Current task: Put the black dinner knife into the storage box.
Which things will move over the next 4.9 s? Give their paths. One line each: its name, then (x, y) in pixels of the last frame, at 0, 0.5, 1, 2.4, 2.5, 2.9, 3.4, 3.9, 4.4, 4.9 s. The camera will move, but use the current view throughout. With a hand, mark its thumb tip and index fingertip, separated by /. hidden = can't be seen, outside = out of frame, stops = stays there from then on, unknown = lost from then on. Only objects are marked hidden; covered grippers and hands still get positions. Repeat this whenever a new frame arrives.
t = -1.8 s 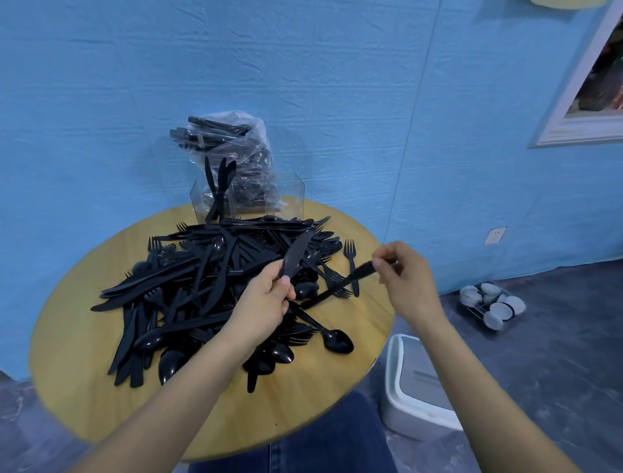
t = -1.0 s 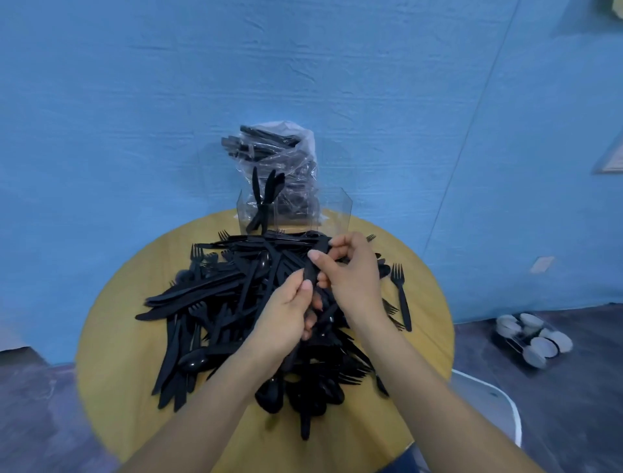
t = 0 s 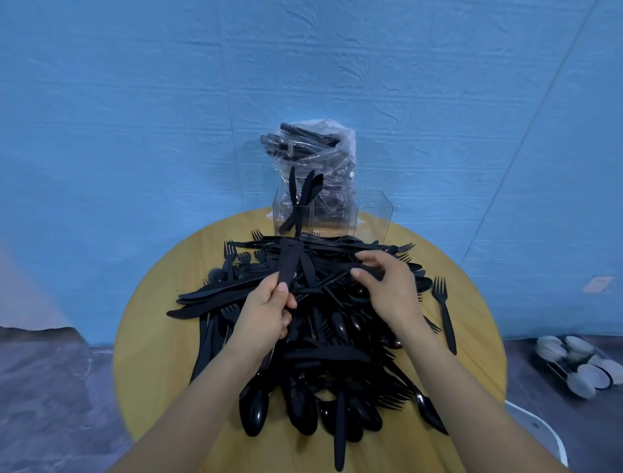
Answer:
bunch of black plastic knives: (285, 273) (299, 264) (337, 265) (304, 201) (305, 191) (325, 175) (303, 204) stops
black plastic knife: (349, 276) (384, 233) (352, 268) hidden hidden hidden hidden hidden hidden hidden
black plastic knife: hidden hidden hidden hidden hidden hidden hidden hidden (318, 254) (374, 247)
bunch of black plastic knives: hidden hidden hidden hidden hidden hidden hidden hidden (264, 287) (294, 272)
left hand: (284, 280)/(301, 271) (297, 269)/(313, 259) (340, 262)/(358, 254) (310, 200)/(317, 213) (304, 184)/(313, 197) (276, 211)/(283, 196) (277, 220)/(290, 200) (281, 259)/(285, 242) (272, 286)/(268, 271) (298, 274)/(290, 278)
right hand: (354, 267)/(355, 253) (415, 225)/(418, 225) (354, 240)/(359, 232) (302, 185)/(312, 184) (303, 172)/(311, 172) (334, 150)/(338, 152) (304, 181)/(315, 181) (315, 252)/(320, 250) (318, 250)/(320, 241) (382, 235)/(372, 232)

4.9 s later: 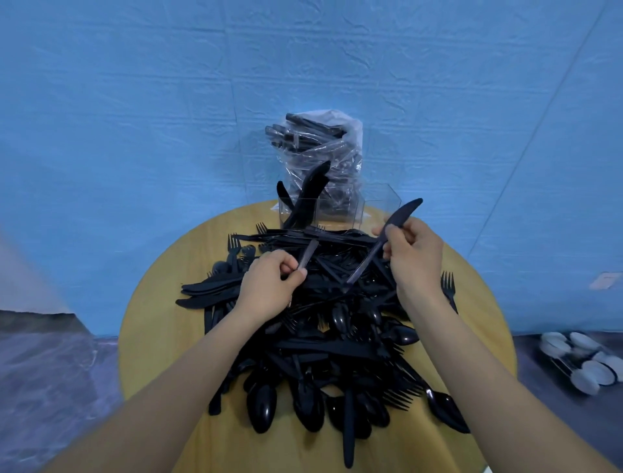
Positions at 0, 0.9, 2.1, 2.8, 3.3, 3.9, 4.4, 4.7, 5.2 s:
black plastic knife: (383, 241) (390, 254) (296, 301) hidden hidden hidden hidden hidden hidden
bunch of black plastic knives: (300, 265) (335, 239) (270, 278) (241, 316) (292, 272) (332, 289) (276, 314) (271, 320) (280, 278)
black plastic knife: hidden hidden hidden (317, 296) (351, 265) (342, 274) hidden hidden hidden
black plastic knife: (326, 347) (326, 347) (326, 347) (326, 347) (326, 347) (326, 347) (324, 351) (328, 343) (362, 298)
left hand: (304, 267)/(296, 272) (322, 235)/(319, 231) (261, 255)/(277, 251) (237, 282)/(258, 282) (294, 252)/(318, 244) (343, 257)/(370, 260) (271, 308)/(292, 309) (267, 314)/(291, 306) (274, 276)/(300, 265)
right hand: (391, 229)/(381, 225) (389, 227)/(381, 241) (270, 267)/(281, 305) (313, 322)/(317, 308) (356, 244)/(359, 231) (350, 230)/(362, 221) (341, 344)/(342, 320) (346, 341)/(352, 336) (379, 292)/(382, 282)

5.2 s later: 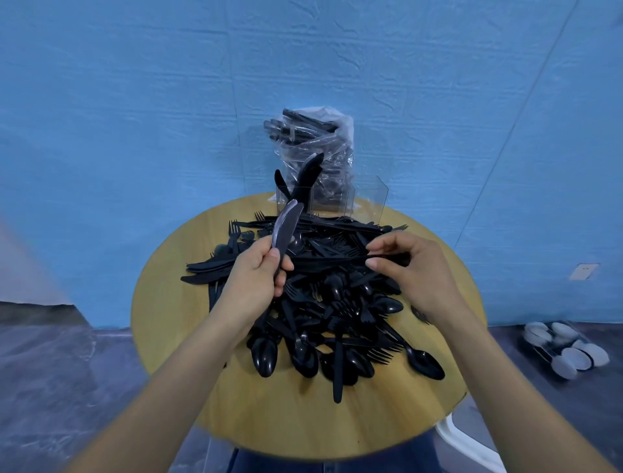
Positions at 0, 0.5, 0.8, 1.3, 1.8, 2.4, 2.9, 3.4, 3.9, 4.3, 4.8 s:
bunch of black plastic knives: (278, 249) (293, 211) (315, 222) (353, 251) (343, 251) (308, 254) (189, 271) (197, 274) (221, 257) (262, 237) (297, 225)
black plastic knife: (349, 259) (360, 237) (357, 246) (372, 246) hidden hidden hidden hidden hidden hidden hidden
bunch of black plastic knives: (219, 263) (219, 263) (219, 263) (219, 263) (219, 263) (219, 263) (227, 257) (241, 262) (287, 232) (305, 222) (332, 234)
left hand: (273, 247)/(296, 237) (286, 208)/(306, 204) (308, 217)/(326, 223) (352, 241)/(377, 232) (340, 251)/(360, 241) (306, 256)/(321, 247) (191, 265)/(206, 263) (198, 269)/(210, 269) (221, 252)/(232, 242) (263, 229)/(273, 222) (303, 222)/(311, 215)
right hand: (364, 261)/(366, 250) (379, 234)/(382, 220) (364, 234)/(375, 232) (360, 221)/(385, 225) (360, 224)/(359, 226) (306, 224)/(315, 227) (229, 260)/(229, 245) (251, 262)/(254, 255) (300, 244)/(305, 240) (306, 239)/(302, 235) (309, 249)/(301, 240)

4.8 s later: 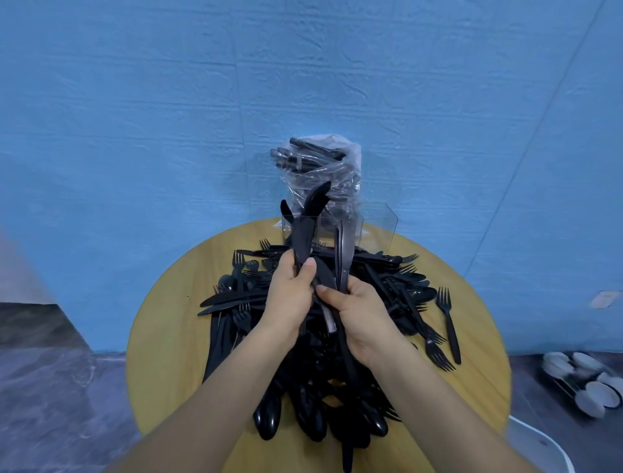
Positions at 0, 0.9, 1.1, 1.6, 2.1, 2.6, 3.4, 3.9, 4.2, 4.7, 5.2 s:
bunch of black plastic knives: (304, 261) (326, 273) (329, 274) (338, 280) (341, 284) (335, 270) (333, 284) (329, 281) (341, 280) (324, 257) (308, 230)
bunch of black plastic knives: (342, 278) (355, 261) (362, 259) (374, 260) (374, 257) (388, 254) (386, 266) (370, 276) (349, 281) hidden hidden
left hand: (310, 259)/(318, 251) (328, 275)/(347, 266) (328, 276)/(347, 274) (333, 280)/(358, 272) (334, 283)/(356, 276) (326, 279)/(346, 265) (337, 273)/(358, 254) (330, 271)/(351, 255) (337, 270)/(358, 251) (322, 239)/(344, 226) (307, 216)/(322, 201)
right hand: (316, 288)/(307, 279) (336, 249)/(327, 267) (343, 251)/(332, 270) (325, 270)/(339, 255) (331, 267)/(338, 259) (340, 260)/(355, 258) (364, 242)/(364, 259) (368, 259)/(347, 271) (342, 261)/(345, 255) (320, 241)/(323, 235) (306, 207)/(306, 204)

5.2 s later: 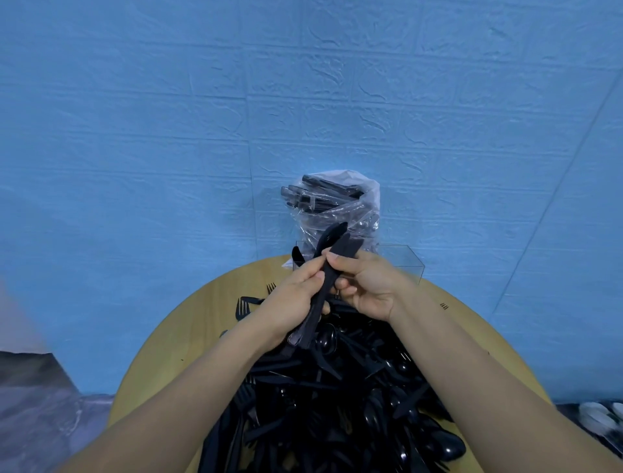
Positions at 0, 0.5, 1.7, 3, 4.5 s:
bunch of black plastic knives: (324, 285) (342, 258) (325, 253) (327, 260) (327, 260)
few black plastic knives: hidden hidden hidden (366, 312) (384, 359)
left hand: (324, 270)/(341, 251) (293, 249)/(291, 245) (306, 266)/(306, 263) (366, 309)/(363, 299) (377, 389)/(394, 380)
right hand: (323, 258)/(322, 255) (344, 237)/(347, 236) (336, 218)/(342, 207) (374, 314)/(363, 302) (411, 312)/(411, 320)

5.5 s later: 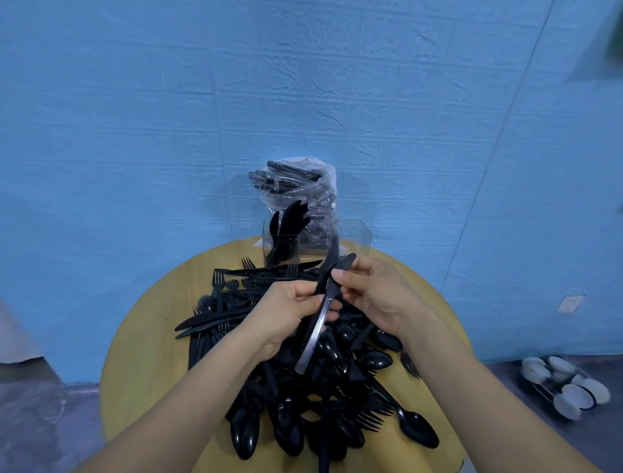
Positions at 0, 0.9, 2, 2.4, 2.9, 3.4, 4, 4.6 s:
few black plastic knives: (324, 297) (329, 286) (183, 320) (184, 320) (178, 321) (176, 309) (221, 300) (223, 303)
bunch of black plastic knives: (220, 323) (220, 323) (230, 317) (222, 318) (225, 316) (242, 267) (224, 300) (230, 303)
left hand: (326, 296)/(339, 294) (315, 310)/(326, 263) (181, 319)/(196, 319) (181, 322)/(193, 328) (177, 321)/(190, 326) (175, 312)/(190, 303) (223, 291)/(228, 281) (226, 295)/(236, 284)
right hand: (330, 276)/(335, 272) (335, 269)/(339, 279) (254, 314)/(253, 291) (231, 313)/(230, 294) (247, 308)/(244, 304) (255, 274)/(256, 271) (224, 320)/(230, 313) (234, 313)/(237, 301)

